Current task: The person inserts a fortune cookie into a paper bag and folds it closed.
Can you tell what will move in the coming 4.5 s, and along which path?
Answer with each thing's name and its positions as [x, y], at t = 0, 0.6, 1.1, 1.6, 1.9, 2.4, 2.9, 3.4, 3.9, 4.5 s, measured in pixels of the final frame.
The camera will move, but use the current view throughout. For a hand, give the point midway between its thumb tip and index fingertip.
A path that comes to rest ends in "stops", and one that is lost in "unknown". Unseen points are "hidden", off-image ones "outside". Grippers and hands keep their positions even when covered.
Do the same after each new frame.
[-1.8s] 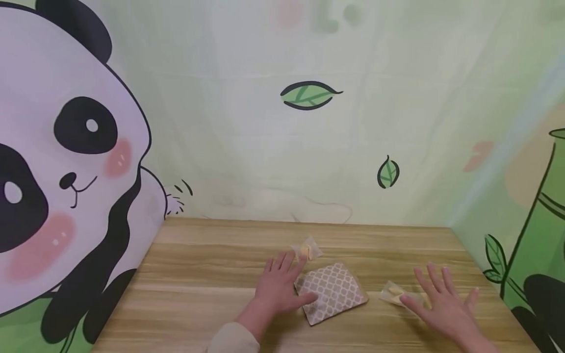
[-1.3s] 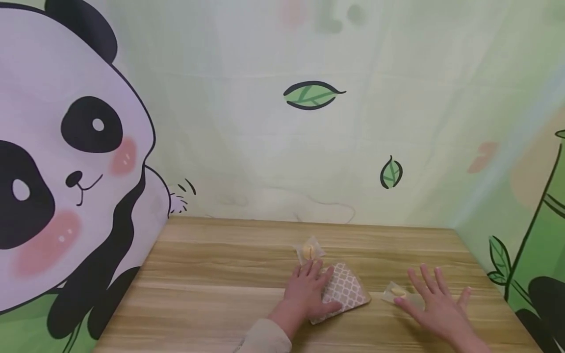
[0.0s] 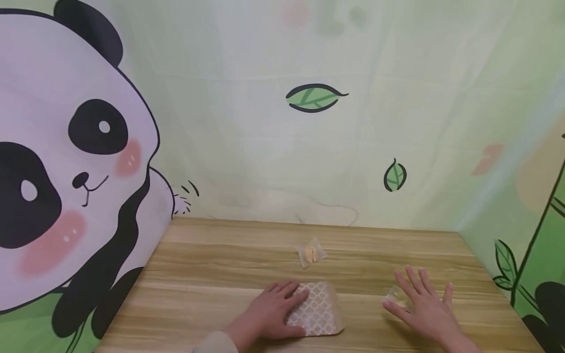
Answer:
patterned paper bag: [309, 309] [293, 311] [297, 312] [291, 314] [285, 316] stops
wrapped fortune cookie: [311, 253] [311, 253] [311, 253] [311, 253] [311, 253] [311, 253] [311, 253] [307, 254] [309, 258] [320, 278]
left hand: [303, 300] [291, 298] [299, 301] [297, 302] [291, 304] stops
right hand: [378, 278] [370, 278] [357, 275] [344, 272] [331, 265] [311, 247] [302, 242] [304, 244] [307, 250] [318, 268]

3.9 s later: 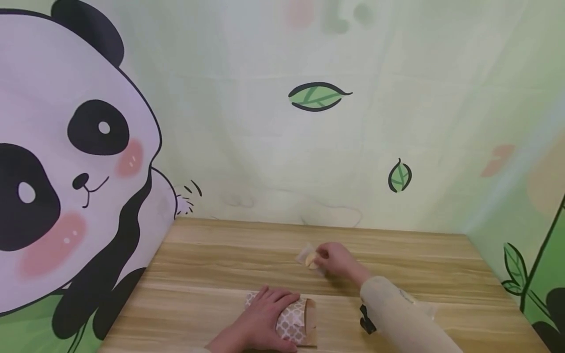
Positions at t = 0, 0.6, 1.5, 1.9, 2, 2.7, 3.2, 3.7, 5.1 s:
wrapped fortune cookie: [312, 260] [322, 281] [315, 314] [314, 314] [314, 313] [311, 312] hidden hidden hidden
wrapped fortune cookie: [410, 307] [410, 307] [410, 307] [410, 307] [410, 307] [410, 307] [410, 307] [410, 307] [398, 311]
right hand: [310, 252] [320, 270] [312, 297] [313, 298] [314, 297] [307, 300] [306, 303] [338, 292] [389, 300]

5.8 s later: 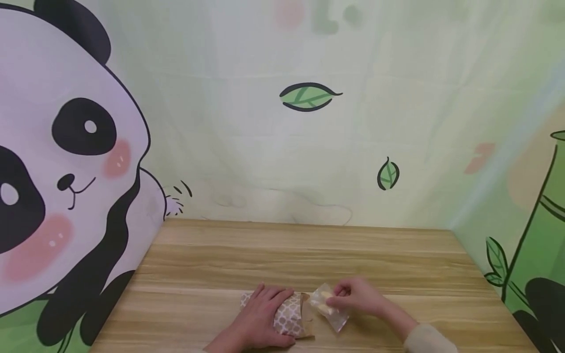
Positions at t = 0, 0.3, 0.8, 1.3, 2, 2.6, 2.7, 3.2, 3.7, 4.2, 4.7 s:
wrapped fortune cookie: [328, 301] [321, 304] [315, 304] [312, 307] [307, 306] stops
right hand: [324, 292] [317, 293] [310, 291] [312, 291] [308, 293] [307, 299] [306, 299] [307, 301] [305, 301] [307, 295] [304, 296]

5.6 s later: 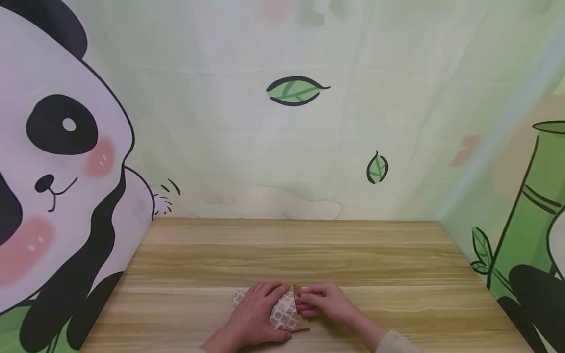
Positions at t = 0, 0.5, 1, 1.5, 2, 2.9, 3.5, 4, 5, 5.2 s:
patterned paper bag: [279, 310] [280, 304] [287, 298] [290, 300] [294, 301] [301, 299] [306, 295] [307, 291] [311, 294] [310, 294]
left hand: [287, 298] [288, 291] [296, 282] [294, 272] [286, 256] [288, 258] [288, 256] [288, 257] [294, 261] [293, 261]
right hand: [294, 287] [308, 284] [308, 282] [310, 275] [313, 267] [313, 257] [323, 263] [319, 262] [323, 259] [324, 259]

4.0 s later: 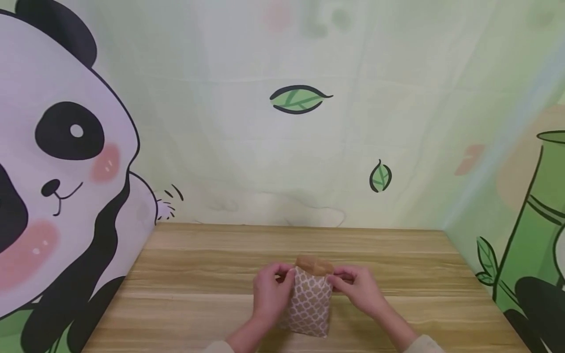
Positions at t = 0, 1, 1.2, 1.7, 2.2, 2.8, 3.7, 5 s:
patterned paper bag: [308, 299] [312, 302] [312, 302] [310, 304] [312, 308] [315, 311] [314, 316] [313, 315]
left hand: [290, 264] [296, 268] [294, 268] [295, 268] [293, 272] [294, 282] [291, 280] [291, 270]

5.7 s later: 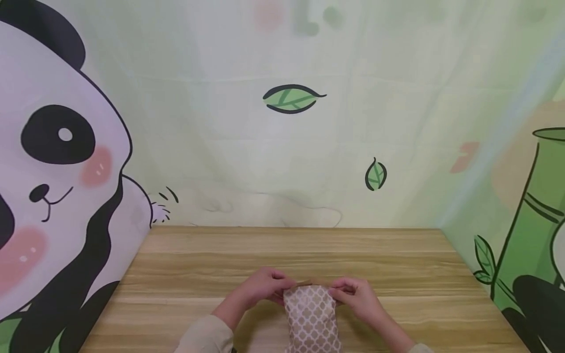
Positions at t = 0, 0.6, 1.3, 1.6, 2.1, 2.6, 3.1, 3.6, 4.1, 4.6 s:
right hand: [322, 282] [323, 282] [322, 282] [324, 279] [309, 274] [302, 281] [307, 279] [312, 281] [310, 286] [318, 285]

